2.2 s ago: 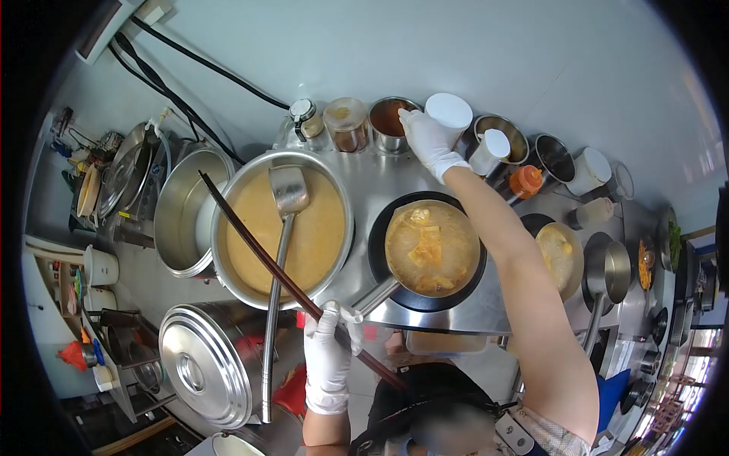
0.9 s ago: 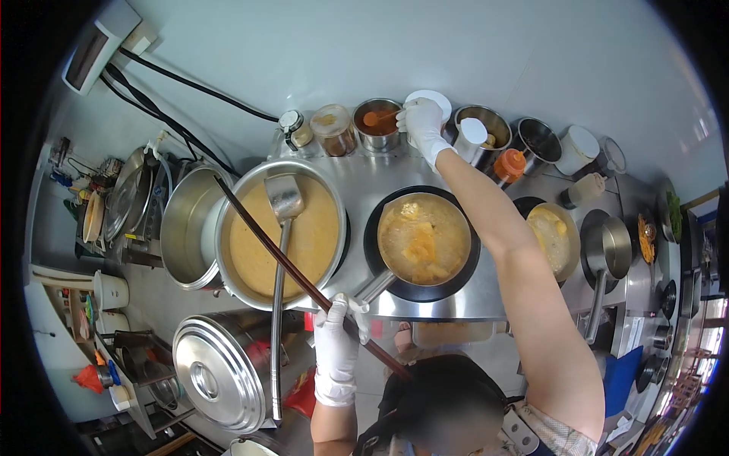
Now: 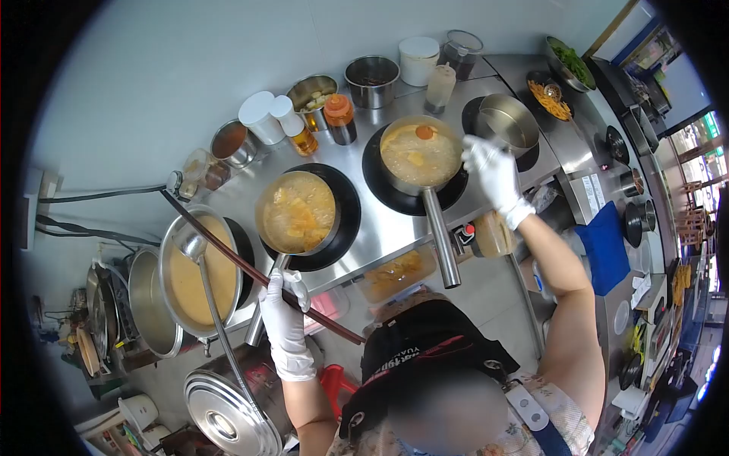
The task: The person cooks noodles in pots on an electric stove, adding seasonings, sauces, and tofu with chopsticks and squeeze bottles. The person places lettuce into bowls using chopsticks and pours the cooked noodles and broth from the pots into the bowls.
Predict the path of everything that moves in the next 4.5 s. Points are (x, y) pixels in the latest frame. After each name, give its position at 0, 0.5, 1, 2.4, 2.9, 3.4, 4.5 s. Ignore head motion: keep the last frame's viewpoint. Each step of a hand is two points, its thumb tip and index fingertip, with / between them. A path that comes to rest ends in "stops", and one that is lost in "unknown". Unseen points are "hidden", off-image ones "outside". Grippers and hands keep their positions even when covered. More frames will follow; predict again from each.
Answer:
long brown wooden chopsticks: (255, 275) (239, 294) (207, 295) (216, 303) (240, 289) (281, 254) (297, 261)
small long-handled seasoning spoon: (447, 138) (330, 109) (222, 139) (214, 146) (331, 142) (446, 157) hidden
left hand: (273, 270)/(291, 280) (260, 292)/(278, 303) (241, 305)/(262, 312) (245, 308)/(264, 316) (268, 293)/(288, 304) (311, 266)/(330, 278) (271, 240)/(304, 222)
right hand: (473, 151)/(463, 144) (384, 104)/(371, 102) (223, 140)/(227, 139) (229, 131)/(226, 134) (383, 121)/(368, 127) (469, 193)/(457, 176) (341, 291)/(320, 228)

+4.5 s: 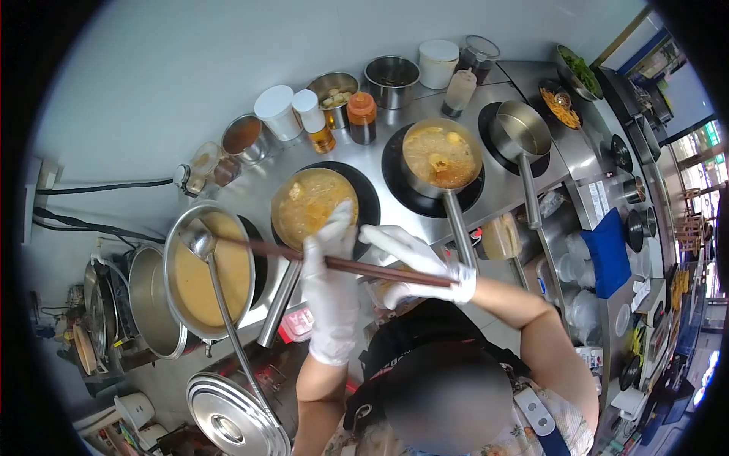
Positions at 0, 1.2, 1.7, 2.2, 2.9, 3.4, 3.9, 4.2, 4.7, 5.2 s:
long brown wooden chopsticks: (339, 263) (534, 153) (493, 216) (456, 263) (447, 217) (457, 222) (464, 220) (468, 215) (471, 213) (485, 203)
orange-capped chili sauce squeeze bottle: (361, 117) (361, 117) (361, 117) (359, 111) (472, 110) (509, 117) (519, 123) (516, 131) (451, 93) (373, 109)
left hand: (311, 240)/(346, 222) (487, 208)/(489, 213) (467, 196)/(473, 198) (450, 210)/(453, 212) (444, 185)/(452, 190) (453, 193)/(462, 195) (457, 191)/(466, 196) (461, 188)/(469, 191) (464, 188)/(471, 192) (468, 175)/(476, 181)
right hand: (381, 294)/(365, 228) (527, 162)/(521, 156) (506, 195)/(492, 168) (353, 122)/(365, 99) (487, 121)/(480, 99) (495, 119)/(494, 119) (509, 125)/(507, 123) (507, 132)/(504, 127) (457, 97)/(453, 71) (436, 117)/(418, 94)

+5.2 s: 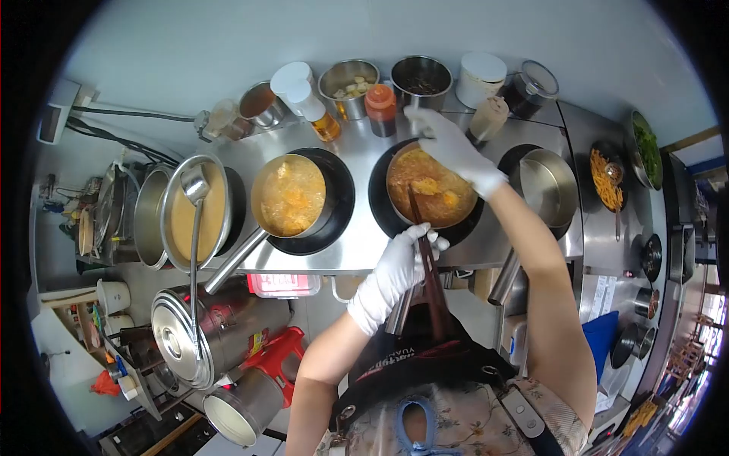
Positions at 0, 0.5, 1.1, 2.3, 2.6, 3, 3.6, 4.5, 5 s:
long brown wooden chopsticks: (429, 262) (500, 264) (526, 222) (493, 245) (486, 266) (505, 236) (502, 237) (494, 265) (497, 236)
clear plastic tub of fried tofu: (361, 290) (361, 290) (361, 290) (361, 290) (361, 290) (361, 290) (374, 283) (371, 288) (376, 284)
left hand: (427, 225)/(430, 235) (483, 237)/(493, 241) (351, 313)/(360, 311) (325, 314)/(332, 317) (351, 305)/(349, 300) (373, 266)/(368, 263) (369, 255)/(364, 253) (353, 274)/(350, 270) (384, 281)/(390, 271)
right hand: (422, 146)/(412, 114) (493, 274)/(492, 251) (520, 218)/(517, 213) (487, 243)/(485, 235) (498, 275)/(492, 264) (542, 312)/(551, 280) (541, 326)/(538, 301) (502, 268)/(501, 253) (517, 259)/(521, 244)

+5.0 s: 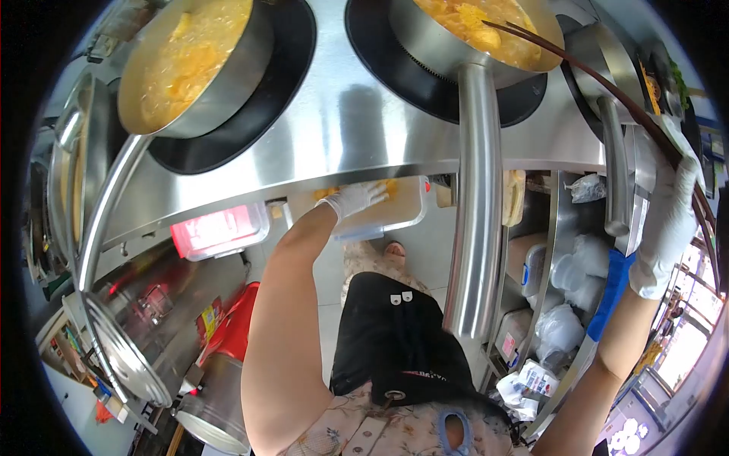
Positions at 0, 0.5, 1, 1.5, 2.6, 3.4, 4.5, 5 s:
long brown wooden chopsticks: (632, 108) (623, 91) (621, 99) (630, 102) hidden (709, 171) hidden (711, 158)
left hand: (366, 202)/(372, 186) (376, 194)/(379, 181) (370, 196)/(370, 186) (355, 188)/(353, 182) outside (244, 217)/(252, 224) (303, 268)/(307, 272) (331, 263)/(334, 268)
right hand: (688, 156)/(667, 133) (678, 144)/(664, 124) (669, 148)/(656, 123) (675, 138)/(653, 107) unknown

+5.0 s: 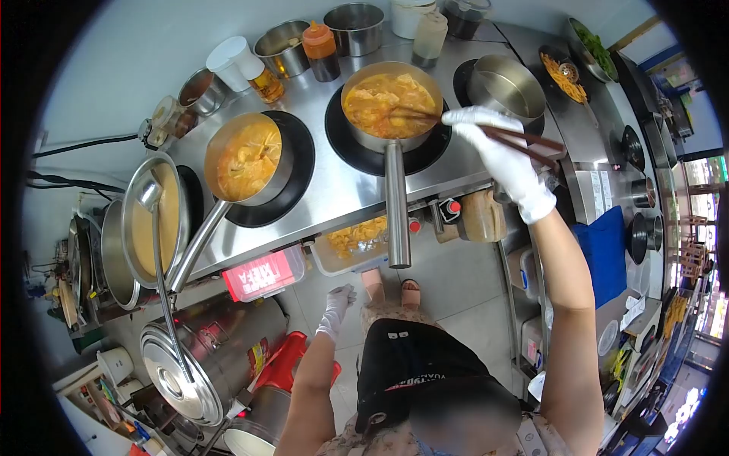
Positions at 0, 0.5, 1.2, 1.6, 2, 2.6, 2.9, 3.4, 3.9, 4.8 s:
long brown wooden chopsticks: (478, 127) (497, 107) (469, 108) (524, 139) (548, 189) (537, 161) (491, 140) (499, 115) (478, 120) (264, 142)
left hand: (349, 284)/(352, 288) (352, 289)/(356, 293) (354, 283)/(358, 288) (375, 241)/(378, 242) (413, 208)/(413, 213) (405, 231)/(399, 236) (372, 316)/(366, 316) (338, 336)/(342, 335) (320, 290)/(326, 287) (182, 247)/(174, 235)
right hand: (460, 129)/(453, 123) (482, 101)/(477, 98) (456, 108)/(447, 100) (532, 135)/(518, 124) (539, 190)/(534, 176) (527, 165)/(521, 148) (473, 140)/(464, 132) (490, 116)/(483, 111) (470, 123)/(462, 115) (254, 151)/(247, 143)

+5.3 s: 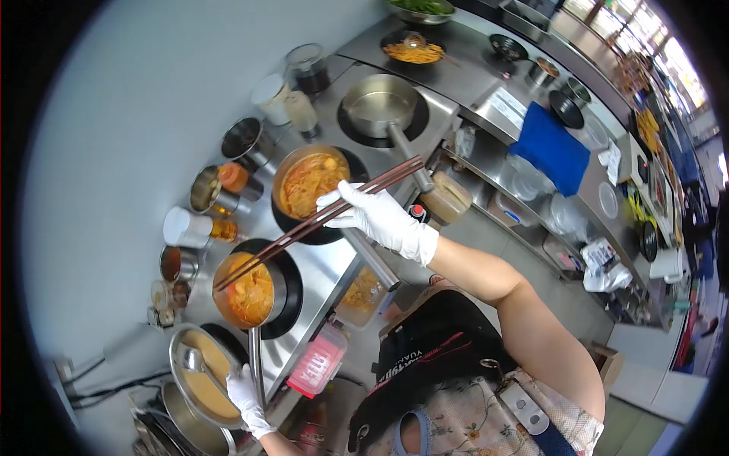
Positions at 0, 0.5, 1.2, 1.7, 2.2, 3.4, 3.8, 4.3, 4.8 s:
long brown wooden chopsticks: (319, 220) (500, 129) (622, 140) (620, 165) (622, 158) (556, 57) outside outside outside
black serving bowl: (566, 109) (566, 109) (571, 108) (563, 93) (550, 105) stops
clear plastic takeaway bowl: (595, 132) (595, 132) (595, 132) (595, 132) (590, 137) (578, 137) stops
left hand: (246, 369)/(237, 369) (326, 262)/(321, 245) (565, 113)/(565, 125) (570, 112)/(567, 125) (585, 132)/(584, 141) (533, 104)/(527, 107) (478, 111)/(472, 109) (472, 130)/(466, 132) (477, 118)/(474, 118)
right hand: (343, 186)/(325, 201) (555, 143)/(538, 138) (637, 177)/(635, 170) (635, 201)/(632, 194) (637, 194)/(635, 187) (598, 81)/(590, 77) outside outside outside

